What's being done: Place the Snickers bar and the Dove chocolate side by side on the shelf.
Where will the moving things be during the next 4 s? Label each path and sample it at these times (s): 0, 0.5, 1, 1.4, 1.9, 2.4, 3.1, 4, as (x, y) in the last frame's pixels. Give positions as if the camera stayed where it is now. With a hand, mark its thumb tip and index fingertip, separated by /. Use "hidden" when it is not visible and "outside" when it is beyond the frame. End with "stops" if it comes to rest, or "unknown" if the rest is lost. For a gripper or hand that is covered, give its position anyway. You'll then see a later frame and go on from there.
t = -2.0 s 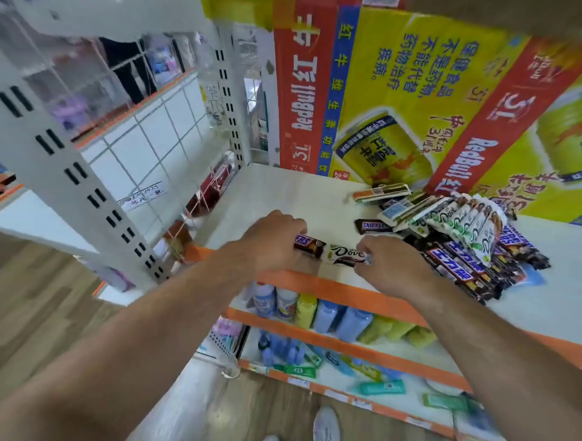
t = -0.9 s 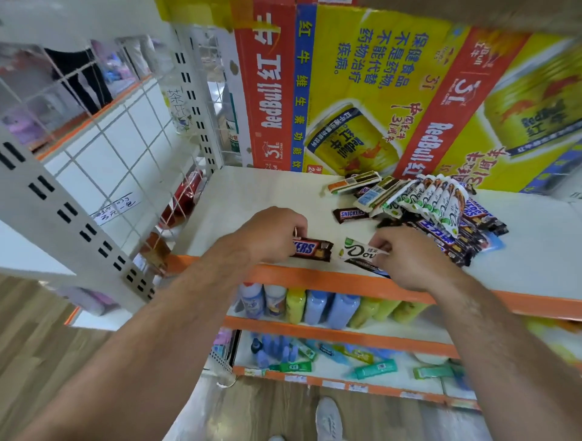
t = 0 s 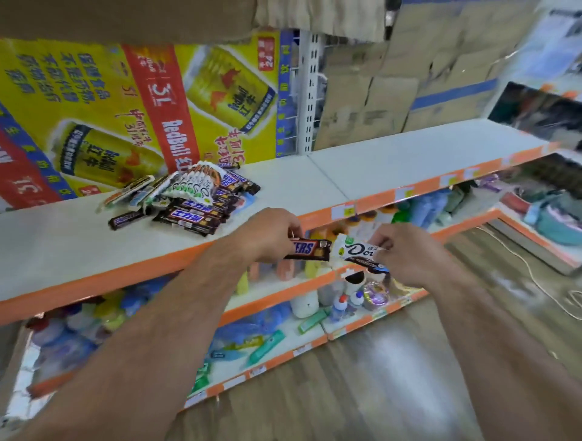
brown Snickers bar: (300, 248) (423, 213) (485, 159) (524, 147) (522, 131) (486, 120) (480, 122) (473, 124)
white Dove chocolate bar: (362, 254) (489, 231) (540, 174) (577, 152) (561, 130) (518, 117) (477, 120) (484, 118)
left hand: (293, 243)/(301, 241) (413, 207)/(420, 206) (476, 158)/(482, 159) (516, 147)/(517, 148) (514, 132)/(517, 131) (476, 122)/(481, 121) (468, 124)/(475, 122) (465, 125)/(469, 124)
right hand: (379, 254)/(375, 253) (496, 236)/(486, 229) (549, 181)/(538, 178) (581, 157)/(576, 156) (566, 134)/(560, 133) (519, 120)/(515, 119) (478, 119)/(470, 119) (496, 136)/(495, 135)

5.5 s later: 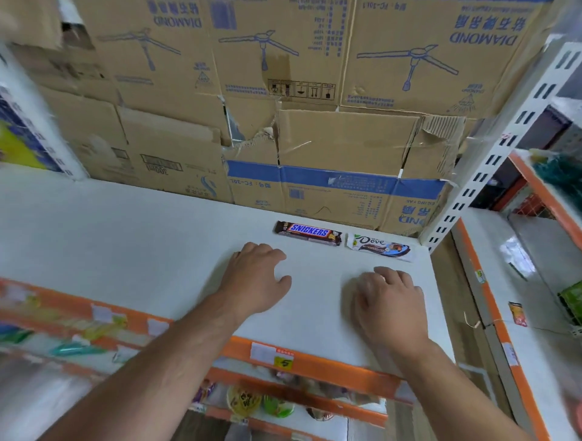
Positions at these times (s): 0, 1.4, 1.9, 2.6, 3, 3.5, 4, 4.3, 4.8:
left hand: (289, 273)/(285, 252) outside outside outside outside outside outside outside outside
right hand: (364, 299)/(365, 293) outside outside outside outside outside outside outside outside

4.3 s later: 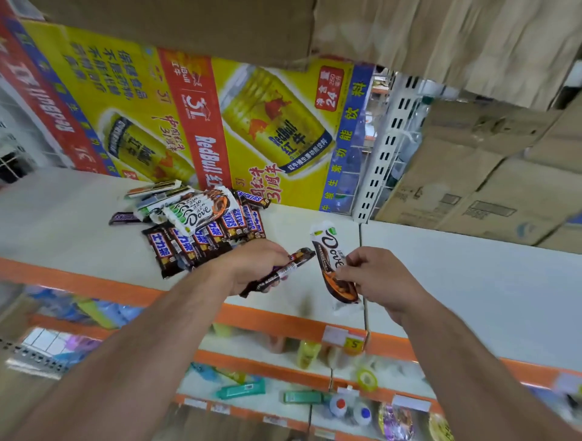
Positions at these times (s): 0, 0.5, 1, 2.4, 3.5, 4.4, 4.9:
brown Snickers bar: (278, 272) (312, 291) (447, 332) outside outside outside outside
white Dove chocolate bar: (335, 266) (371, 308) (543, 370) outside outside stops
left hand: (289, 259)/(293, 270) (326, 279)/(330, 300) (469, 323)/(471, 346) outside outside outside outside
right hand: (335, 271)/(345, 273) (372, 311)/(382, 319) (542, 375)/(559, 386) outside outside outside outside

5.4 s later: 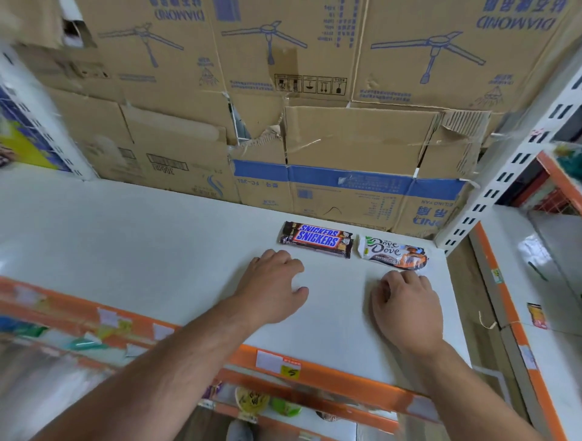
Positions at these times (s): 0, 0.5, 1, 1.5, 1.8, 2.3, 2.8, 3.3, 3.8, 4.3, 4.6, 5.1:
left hand: (305, 285)/(302, 267) (180, 287)/(182, 266) outside outside outside outside outside outside outside outside outside outside
right hand: (383, 293)/(389, 295) (210, 299)/(226, 273) outside outside outside outside outside outside outside outside outside outside

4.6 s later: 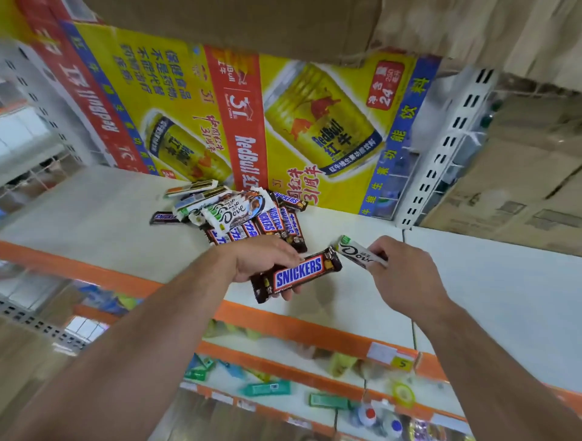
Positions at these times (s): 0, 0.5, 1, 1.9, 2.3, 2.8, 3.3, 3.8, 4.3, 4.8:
brown Snickers bar: (297, 274) (360, 323) (570, 418) outside outside outside outside outside outside outside
white Dove chocolate bar: (363, 256) (443, 326) outside outside outside outside outside stops
left hand: (298, 264)/(303, 276) (362, 315)/(366, 327) outside outside outside outside outside outside outside outside
right hand: (373, 260)/(369, 259) (457, 342)/(453, 341) outside outside outside outside outside outside stops

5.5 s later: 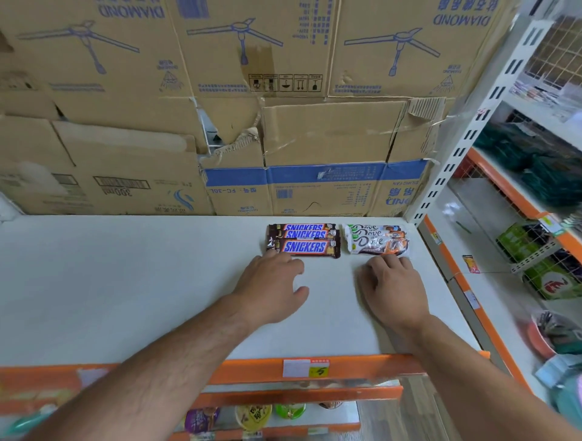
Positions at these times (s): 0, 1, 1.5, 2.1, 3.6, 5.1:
left hand: (308, 284)/(302, 269) (73, 345)/(66, 314) outside outside outside outside
right hand: (368, 278)/(376, 280) (101, 340)/(103, 299) outside outside outside outside

